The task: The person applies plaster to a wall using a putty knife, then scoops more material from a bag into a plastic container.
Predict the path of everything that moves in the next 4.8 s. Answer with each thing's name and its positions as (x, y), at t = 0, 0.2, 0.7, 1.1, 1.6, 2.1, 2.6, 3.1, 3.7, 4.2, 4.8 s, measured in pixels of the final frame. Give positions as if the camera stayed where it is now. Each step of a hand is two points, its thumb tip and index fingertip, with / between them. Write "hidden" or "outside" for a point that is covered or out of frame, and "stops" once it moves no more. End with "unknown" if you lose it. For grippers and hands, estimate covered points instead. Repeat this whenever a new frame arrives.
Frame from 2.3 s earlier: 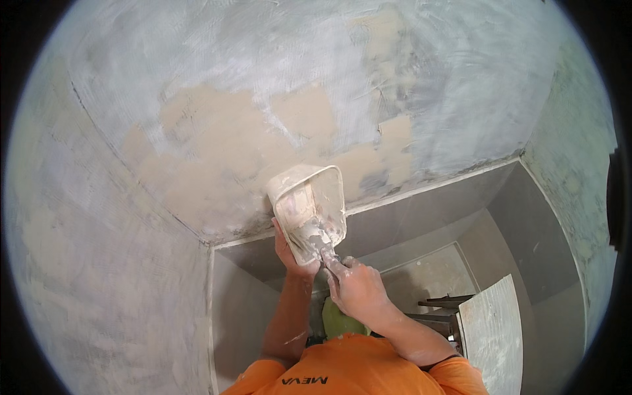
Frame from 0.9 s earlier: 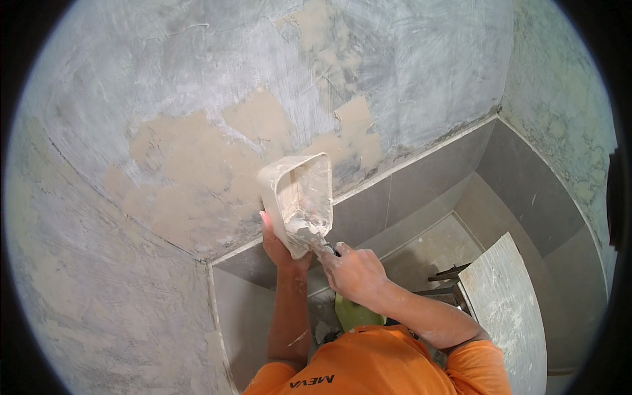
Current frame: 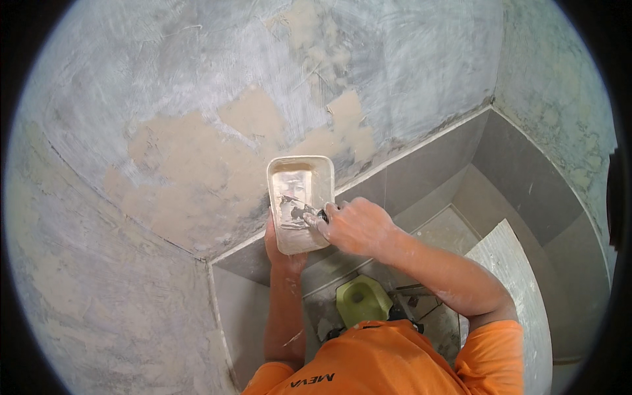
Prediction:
translucent plastic container: (300, 202) (293, 202) (275, 204) (306, 201) (290, 196) (311, 197) (297, 197) (324, 204) (362, 225) (327, 215) (280, 238)
putty knife with red and black handle: (314, 214) (306, 214) (328, 234) (345, 257) (367, 240) (349, 248) (384, 265) (373, 241) (358, 259) (390, 232) (365, 178)
left hand: (271, 213)/(287, 197) (270, 214)/(284, 200) (276, 225)/(276, 205) (276, 221)/(289, 200) (273, 221)/(281, 200) (285, 215)/(297, 195) (263, 217)/(279, 194) (280, 217)/(297, 197) (340, 211)/(345, 208) (293, 219)/(313, 211) (253, 251)/(265, 237)
right hand: (334, 229)/(317, 216) (326, 228)/(325, 223) (341, 238)/(332, 243) (351, 257)/(353, 278) (372, 253)/(369, 262) (352, 259)/(364, 250) (387, 283)/(394, 269) (386, 258)/(384, 240) (368, 264)/(366, 254) (399, 235)/(382, 251) (369, 182)/(359, 183)

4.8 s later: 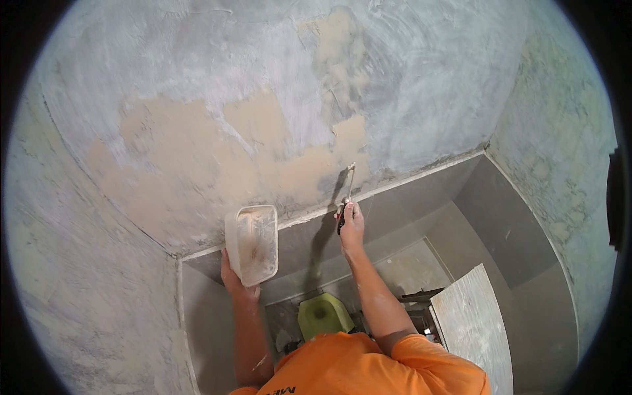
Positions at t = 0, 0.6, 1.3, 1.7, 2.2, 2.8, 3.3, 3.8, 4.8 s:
translucent plastic container: (253, 244) (253, 258) (256, 251) (266, 250) (259, 247) (246, 261) (252, 268) (267, 262) (262, 258)
putty knife with red and black handle: (348, 198) (330, 217) (339, 206) (354, 211) (333, 230) (330, 228) (330, 208) (353, 197) (333, 226)
left hand: (223, 252)/(238, 240) (222, 265)/(237, 254) (227, 255)/(243, 245) (235, 251)/(250, 242) (228, 250)/(245, 241) (215, 267)/(231, 257) (220, 272)/(234, 262) (233, 267)/(248, 257) (226, 261)/(244, 251)
right hand: (351, 202)/(340, 202) (328, 223)/(331, 227) (339, 209)/(338, 221) (354, 215)/(349, 228) (333, 231)/(329, 242) (328, 229)/(328, 241) (328, 208)/(324, 220) (353, 200)/(346, 210) (330, 226)/(330, 241)

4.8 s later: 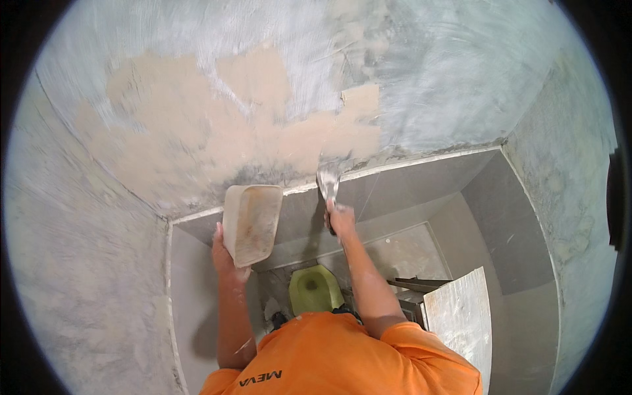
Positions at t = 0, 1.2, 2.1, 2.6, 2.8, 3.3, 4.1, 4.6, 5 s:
translucent plastic container: (252, 223) (244, 223) (236, 205) (237, 210) (234, 210) (230, 224) (241, 199) (246, 203) (269, 187)
putty knife with red and black handle: (330, 197) (367, 146) (357, 94) (354, 196) (346, 147) (343, 201) (355, 149) (329, 155) (347, 203)
left hand: (215, 225)/(234, 215) (210, 227)/(229, 215) (202, 213)/(221, 198) (203, 218)/(223, 204) (202, 218)/(223, 205) (197, 232)/(215, 216) (204, 205)/(224, 191) (212, 211)/(232, 197) (233, 199)/(261, 190)
right hand: (327, 196)/(325, 211) (367, 148)/(356, 164) (355, 102)/(348, 125) (351, 195)/(352, 213) (347, 153)/(345, 173) (340, 201)/(342, 215) (358, 150)/(358, 170) (332, 158)/(326, 173) (350, 206)/(339, 224)

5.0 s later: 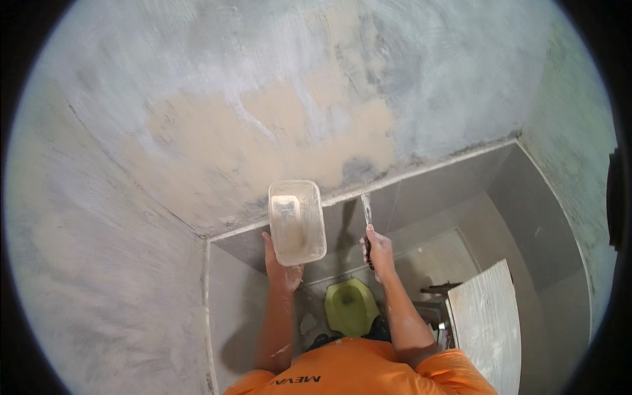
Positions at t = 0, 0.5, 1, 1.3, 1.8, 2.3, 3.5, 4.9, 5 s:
translucent plastic container: (296, 221) (355, 252) (460, 382) hidden hidden hidden hidden hidden hidden
putty knife with red and black handle: (368, 225) (341, 267) hidden hidden hidden hidden hidden hidden hidden
left hand: (265, 236)/(289, 225) (269, 185)/(308, 183) unknown
right hand: (371, 228)/(364, 246) (322, 305)/(338, 304) unknown

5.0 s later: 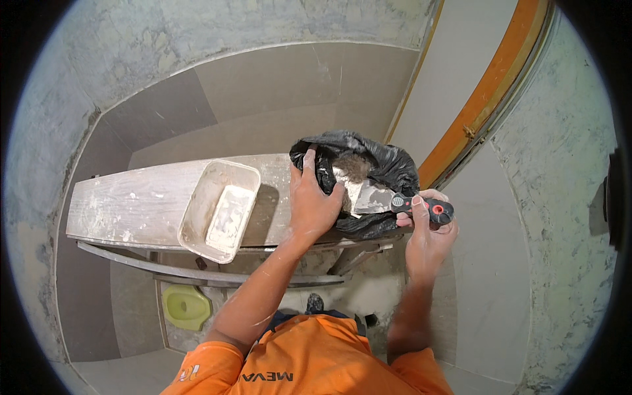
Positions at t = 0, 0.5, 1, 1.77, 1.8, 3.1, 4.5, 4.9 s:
putty knife with red and black handle: (399, 202) (398, 214) (411, 209) (362, 217) (354, 218) (109, 175) (227, 244) (264, 228)
black plastic bag of plaster powder: (355, 184) (354, 189) (367, 182) (355, 188) (355, 188) (355, 188) (237, 186) (244, 179)
left hand: (338, 184)/(305, 151) (344, 176)/(318, 147) (370, 186)/(366, 144) (255, 217)/(249, 153) (244, 222)/(237, 157) (93, 197)/(96, 166) (226, 158)/(240, 120) (265, 152)/(299, 132)
right hand: (416, 200)/(418, 195) (405, 232)/(415, 215) (416, 225)/(421, 210) (375, 244)/(385, 224) (368, 246)/(379, 226) (108, 191)/(111, 173) (223, 267)/(247, 258) (260, 244)/(285, 234)

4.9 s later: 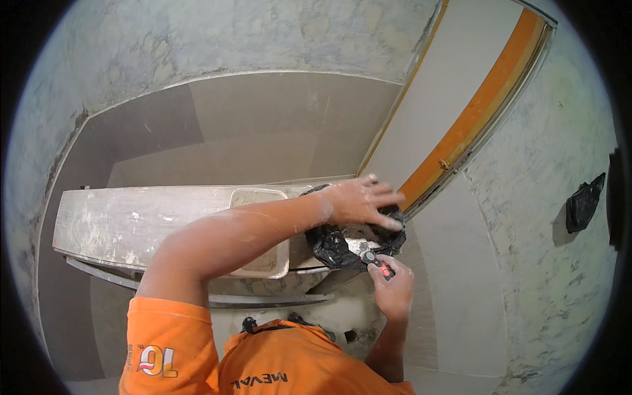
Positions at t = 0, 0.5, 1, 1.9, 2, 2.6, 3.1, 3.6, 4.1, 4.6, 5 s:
putty knife with red and black handle: (369, 258) (411, 253) (435, 227) (448, 226) (448, 234) (422, 256) (415, 256) (386, 234) (367, 230) (235, 224) (206, 224)
black plastic bag of plaster powder: (354, 229) (377, 223) (381, 220) (374, 215) (373, 222) (357, 228) (353, 220) (343, 213) (339, 207) stops
left hand: (368, 213)/(396, 207) (424, 198)/(422, 189) (386, 221)/(370, 190) (373, 191)/(370, 177) (371, 197)/(366, 180) (346, 218)/(349, 202) (332, 185)/(343, 168) (338, 182)/(347, 163) (279, 189)/(275, 153) (186, 214)/(181, 205) (170, 224)/(173, 215)
right hand: (372, 267)/(380, 260) (419, 267)/(425, 256) (432, 225)/(448, 208) (452, 215)/(458, 206) (457, 221)/(468, 215) (428, 264)/(431, 261) (417, 258)/(416, 263) (400, 238)/(403, 234) (385, 240)/(384, 236) (248, 241)/(258, 227) (215, 242)/(223, 226)

